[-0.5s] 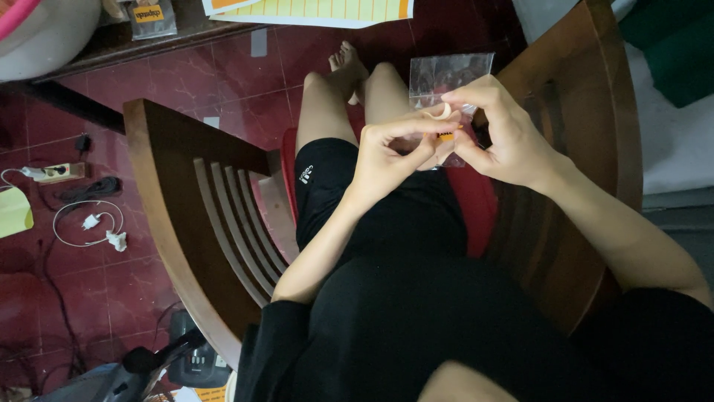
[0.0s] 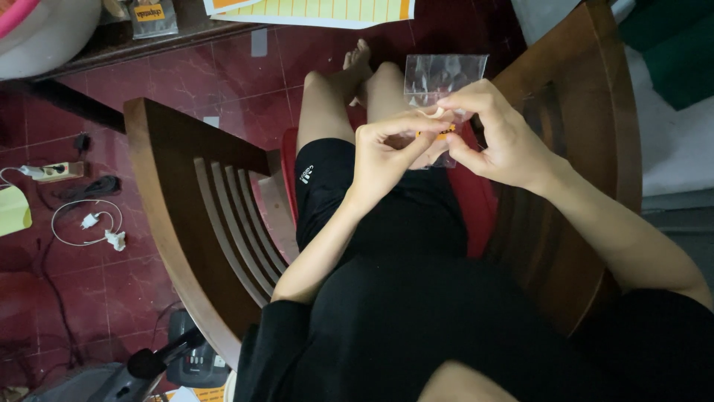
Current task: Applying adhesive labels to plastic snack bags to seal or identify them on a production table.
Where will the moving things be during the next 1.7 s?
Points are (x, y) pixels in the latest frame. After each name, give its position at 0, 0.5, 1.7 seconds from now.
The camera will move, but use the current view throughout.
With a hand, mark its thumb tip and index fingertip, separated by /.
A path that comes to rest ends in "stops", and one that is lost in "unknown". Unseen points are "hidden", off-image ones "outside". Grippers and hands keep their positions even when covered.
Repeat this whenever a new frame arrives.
left hand: (451, 129)/(454, 125) (443, 122)/(458, 120) (435, 126)/(451, 108)
right hand: (445, 132)/(439, 99) (444, 134)/(441, 99) (448, 116)/(441, 85)

